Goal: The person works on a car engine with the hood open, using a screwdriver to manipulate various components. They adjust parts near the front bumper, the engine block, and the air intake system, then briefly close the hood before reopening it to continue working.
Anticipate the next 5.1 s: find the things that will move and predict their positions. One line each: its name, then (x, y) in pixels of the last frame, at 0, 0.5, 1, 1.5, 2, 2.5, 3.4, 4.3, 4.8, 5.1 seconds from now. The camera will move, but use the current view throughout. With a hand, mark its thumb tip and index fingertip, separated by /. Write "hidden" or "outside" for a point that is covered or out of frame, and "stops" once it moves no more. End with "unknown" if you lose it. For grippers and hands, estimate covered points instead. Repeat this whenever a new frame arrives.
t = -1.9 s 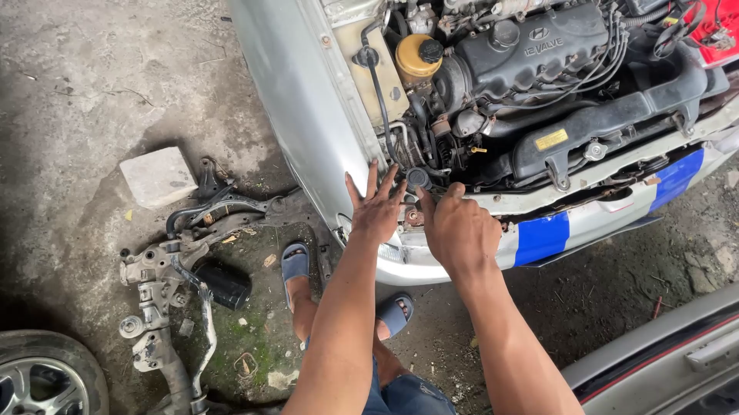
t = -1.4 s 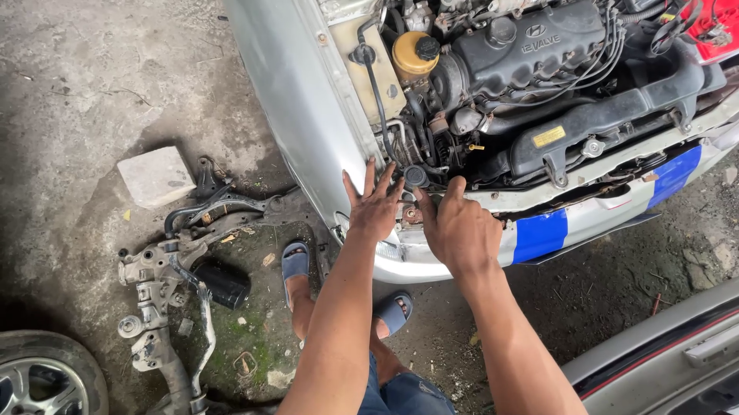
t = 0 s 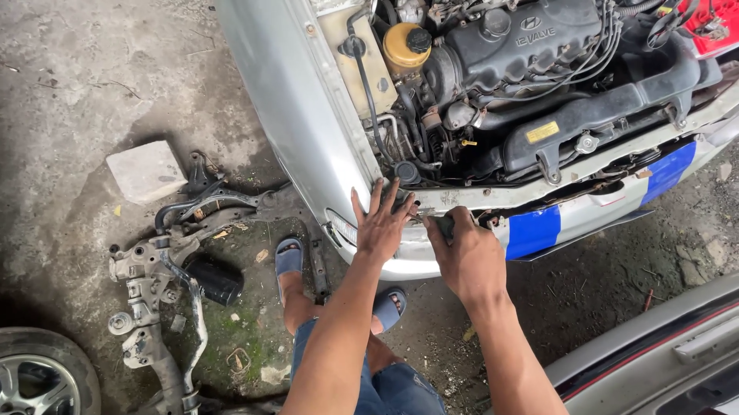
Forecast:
green-handled screwdriver: (442, 226) (447, 218) (446, 221) (434, 218) (433, 207) (444, 210) (440, 205) (563, 218) (590, 196) (585, 192)
left hand: (408, 216)/(413, 199) (407, 217)/(411, 199) (400, 219)/(408, 192) (398, 219)/(407, 189) (403, 218)/(406, 194) (405, 217)/(410, 187) (406, 216)/(411, 183) (465, 216)/(466, 201) (498, 196)/(499, 182) (497, 196)/(494, 185)
right hand: (427, 224)/(446, 232) (437, 215)/(460, 224) (430, 217)/(459, 230) (426, 211)/(454, 216) (423, 201)/(449, 206) (456, 204)/(461, 217) (433, 200)/(457, 197) (566, 212)/(558, 211) (590, 196)/(590, 194) (584, 193)/(582, 192)

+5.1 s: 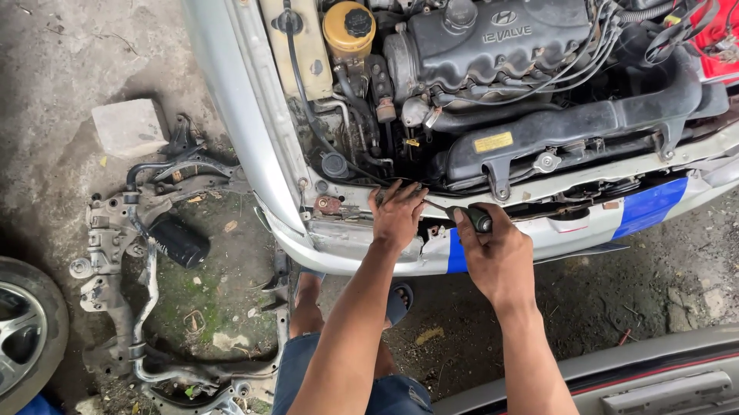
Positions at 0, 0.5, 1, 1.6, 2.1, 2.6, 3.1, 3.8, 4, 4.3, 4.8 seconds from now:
green-handled screwdriver: (464, 214) (446, 201) (450, 202) (436, 199) (443, 195) (450, 192) (526, 212) (598, 214) (598, 213) (590, 211) (592, 203)
left hand: (424, 203)/(425, 191) (420, 203)/(424, 192) (425, 203)/(424, 192) (425, 204)/(422, 192) (423, 213)/(419, 197) (422, 202)/(422, 191) (457, 210)/(458, 202) (531, 223)/(520, 214) (533, 226)/(518, 214) (532, 219)/(514, 206) (539, 212)/(534, 190)
right hand: (458, 215)/(466, 214) (457, 187)/(471, 210) (442, 198)/(475, 188) (440, 176)/(466, 181) (420, 196)/(455, 171) (459, 170)/(484, 177) (537, 207)/(531, 214) (596, 220)/(597, 211) (595, 217)/(596, 211) (593, 214)/(595, 210) (583, 209)/(589, 222)

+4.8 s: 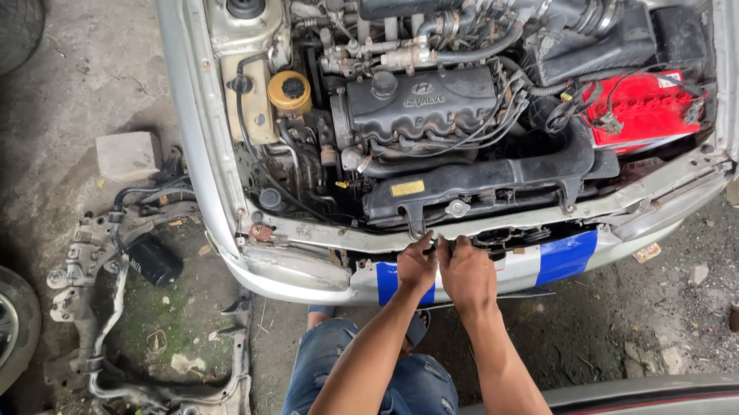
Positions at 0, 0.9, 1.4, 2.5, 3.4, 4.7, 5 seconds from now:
green-handled screwdriver: (448, 244) hidden hidden hidden (599, 222) (685, 211) (672, 208)
left hand: (434, 252)/(432, 233) (428, 239)/(415, 236) (420, 242)/(404, 232) (421, 238)/(410, 229) (542, 235)/(533, 216) (637, 235)/(634, 200) (626, 226)/(621, 207)
right hand: (436, 249)/(449, 261) (429, 223)/(447, 224) (427, 222)/(446, 220) (421, 210)/(448, 212) (599, 212)/(598, 230) (678, 203)/(674, 211) (662, 200)/(673, 219)

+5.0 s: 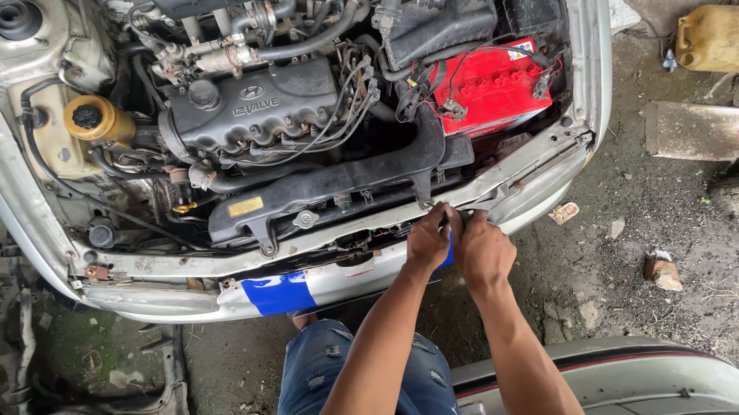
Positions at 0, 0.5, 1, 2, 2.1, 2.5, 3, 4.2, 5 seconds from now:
green-handled screwdriver: (463, 217) (446, 197) (454, 203) (463, 201) (459, 202) (446, 206) (458, 204) (704, 94) (682, 98)
left hand: (450, 228)/(449, 206) (442, 205)/(441, 197) (446, 205)/(445, 196) (442, 198)/(435, 197) (445, 202)/(439, 210) (440, 210)/(432, 210) (448, 207)/(444, 195) (639, 118)/(638, 97) (630, 113)/(634, 95)
right hand: (446, 212)/(472, 225) (452, 186)/(464, 199) (463, 181)/(485, 190) (455, 202)/(477, 204) (455, 199)/(473, 208) (446, 200)/(466, 206) (445, 198)/(476, 198) (706, 93)/(709, 90) (684, 98)/(684, 106)

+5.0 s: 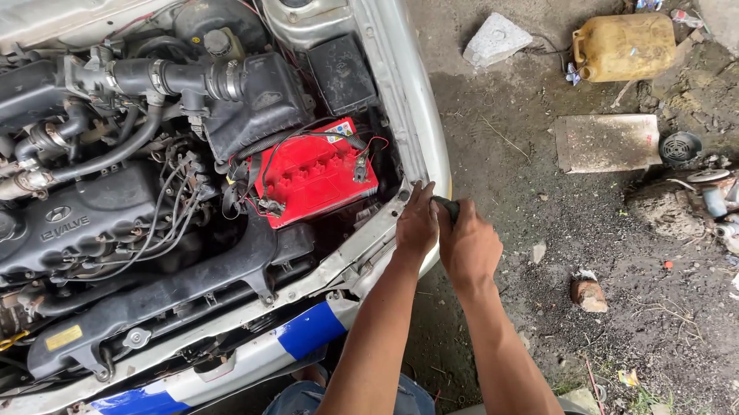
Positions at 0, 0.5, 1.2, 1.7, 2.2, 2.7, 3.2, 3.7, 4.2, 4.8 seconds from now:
green-handled screwdriver: (446, 206) (434, 192) (439, 183) (432, 184) (438, 188) (416, 195) (182, 298) (85, 323) outside outside
left hand: (433, 203)/(436, 183) (433, 191)/(433, 181) (421, 186)/(416, 192) (428, 180)/(425, 177) (433, 190)/(432, 185) (408, 190)/(410, 178) (187, 271)/(184, 263) (34, 319)/(21, 299) outside outside
right hand: (443, 210)/(454, 212) (439, 191)/(441, 207) (433, 178)/(455, 177) (424, 189)/(443, 182) (428, 184)/(452, 184) (402, 196)/(429, 192) (178, 301)/(194, 301) (91, 317)/(108, 314) outside outside

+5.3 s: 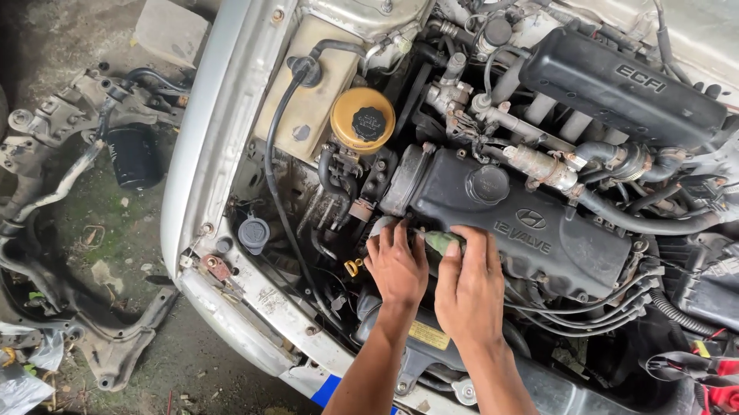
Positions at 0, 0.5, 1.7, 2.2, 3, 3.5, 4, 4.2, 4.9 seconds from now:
green-handled screwdriver: (439, 241) (433, 234) (455, 244) (441, 249) (431, 259) (455, 264) (463, 255) (459, 252) (439, 240)
left hand: (419, 234)/(404, 218) (432, 263)/(422, 234) (436, 287)/(428, 233) (441, 284)/(426, 232) (435, 280)/(425, 239) (445, 292)/(430, 242) (446, 289)/(428, 242) (447, 294)/(432, 236) (438, 291)/(432, 234)
right hand: (457, 247)/(455, 230) (434, 235)/(461, 237) (471, 250)/(457, 234) (440, 245)/(438, 221) (431, 260)/(434, 242) (447, 266)/(462, 246) (465, 261)/(478, 246) (459, 259)/(472, 241) (441, 237)/(445, 218)

